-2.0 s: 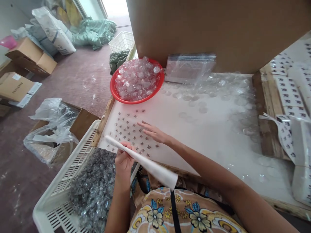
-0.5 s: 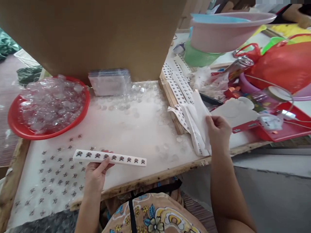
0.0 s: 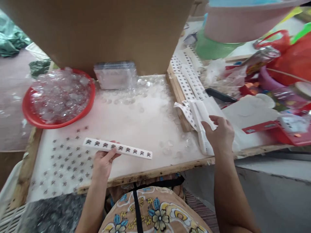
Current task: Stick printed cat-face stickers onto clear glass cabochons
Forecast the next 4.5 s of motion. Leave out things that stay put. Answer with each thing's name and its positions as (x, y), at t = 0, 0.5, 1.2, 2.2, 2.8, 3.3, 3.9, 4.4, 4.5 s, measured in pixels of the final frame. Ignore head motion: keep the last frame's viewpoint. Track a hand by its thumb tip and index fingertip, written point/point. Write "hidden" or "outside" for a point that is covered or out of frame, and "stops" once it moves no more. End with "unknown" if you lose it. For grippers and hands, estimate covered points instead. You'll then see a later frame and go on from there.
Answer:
white strip of cat-face stickers: (118, 148) (108, 147) (103, 138) (93, 141) (101, 139) (99, 139) stops
blank white backing strip: (207, 122) (207, 130) stops
small cat-face sticker: (149, 154) (134, 145) (125, 132) (135, 124) (132, 139) stops
small cat-face sticker: (142, 153) (128, 146) (119, 134) (115, 131) (121, 133) (122, 134) (130, 120) (131, 123) (131, 123)
small cat-face sticker: (135, 151) (121, 146) (113, 135) (109, 133) (115, 134) stops
small cat-face sticker: (128, 150) (113, 147) (107, 137) (103, 135) (109, 136) stops
left hand: (116, 149)/(114, 145) (113, 149)/(111, 141) (108, 137)/(111, 137) (98, 139)/(101, 138) (104, 138)/(107, 138) (105, 138)/(108, 138) (101, 138)/(105, 139) stops
right hand: (201, 122)/(206, 118) (138, 146)/(136, 146) (133, 130)/(132, 129) (137, 124)/(140, 125) (126, 130)/(125, 128) (124, 132)/(122, 132) (130, 120)/(133, 120) (132, 123)/(132, 123) (132, 124)/(133, 123)

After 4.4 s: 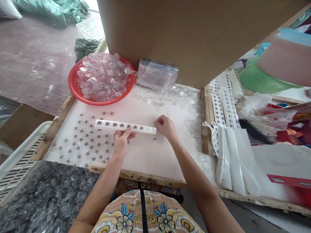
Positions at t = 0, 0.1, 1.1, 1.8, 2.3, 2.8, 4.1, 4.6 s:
white strip of cat-face stickers: (126, 126) (126, 126) (127, 127) (130, 128) (133, 129) stops
small cat-face sticker: (156, 123) (156, 123) hidden hidden hidden hidden (154, 133) (154, 133)
small cat-face sticker: (141, 128) (141, 128) (152, 118) (148, 125) hidden hidden hidden hidden
right hand: (157, 123)/(157, 123) (157, 124)/(158, 123) (153, 120)/(153, 121) (150, 124)/(148, 121) (167, 120)/(168, 116) (160, 120)/(161, 115) (157, 108)/(156, 105) (167, 112)/(168, 109)

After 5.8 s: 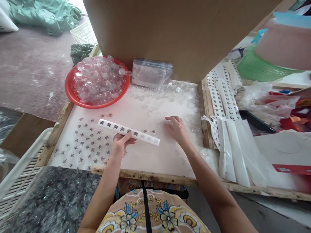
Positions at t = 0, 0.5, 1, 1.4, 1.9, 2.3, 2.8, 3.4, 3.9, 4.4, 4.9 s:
white strip of cat-face stickers: (129, 132) (130, 137) stops
small cat-face sticker: (136, 134) (136, 140) (137, 141) (136, 139) stops
left hand: (132, 133)/(133, 132) (133, 139)/(134, 137) stops
right hand: (166, 124)/(164, 119) (163, 122)/(161, 117) (161, 128)/(160, 124) (158, 118)/(157, 116) (148, 116)/(147, 113) (143, 118)/(145, 113) (154, 111)/(152, 107) (156, 111)/(156, 108) (150, 115)/(148, 113) (152, 116)/(150, 116) (146, 114)/(141, 112)

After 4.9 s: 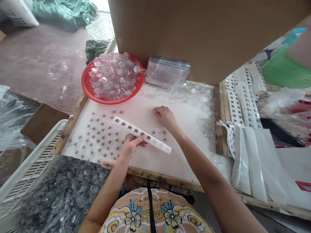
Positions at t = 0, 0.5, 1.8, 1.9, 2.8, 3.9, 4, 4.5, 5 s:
small cat-face sticker: (149, 137) (148, 137) (149, 138) (149, 137) (148, 137) (148, 137) (148, 137) (148, 135) (165, 121)
right hand: (157, 113)/(153, 111) (160, 112)/(159, 107) (163, 107)/(159, 105) (163, 107)/(161, 105) (188, 115)/(183, 112) (181, 107)/(177, 107) (184, 110)/(182, 109) (152, 135)/(150, 132) (166, 123)/(167, 124)

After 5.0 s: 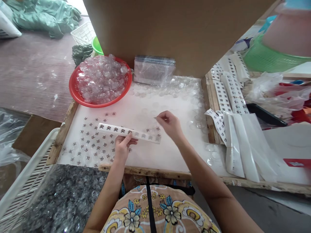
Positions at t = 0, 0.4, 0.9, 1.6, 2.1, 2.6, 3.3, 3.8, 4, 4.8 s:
small cat-face sticker: (155, 118) (146, 116) (140, 118) hidden hidden (139, 120) stops
left hand: (132, 134)/(134, 133) (136, 137)/(138, 136) (136, 136)/(138, 135) (138, 136)/(139, 138) (138, 136)/(137, 138) (138, 137)/(137, 137) (139, 137)/(138, 138) (140, 140)/(137, 141) (141, 140)/(138, 142) (141, 139)/(139, 140)
right hand: (156, 120)/(157, 121) (147, 116)/(148, 117) (142, 117)/(141, 118) (134, 133)/(134, 133) (133, 131)/(134, 134) (145, 110)/(146, 110) (135, 119)/(135, 118) (129, 133)/(130, 133) (130, 133)/(130, 132) (157, 112)/(158, 109)

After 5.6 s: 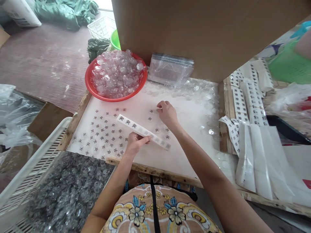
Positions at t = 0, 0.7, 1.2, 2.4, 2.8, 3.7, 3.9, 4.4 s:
white strip of cat-face stickers: (143, 131) (144, 132) (145, 132) (145, 133) (144, 132) (146, 135) stops
right hand: (159, 110)/(157, 107) (140, 125)/(142, 126) (171, 104)/(172, 103) (135, 121)/(135, 119) (136, 122)/(136, 123) (163, 126)/(164, 127) (155, 125)/(155, 126) (166, 131)/(166, 126)

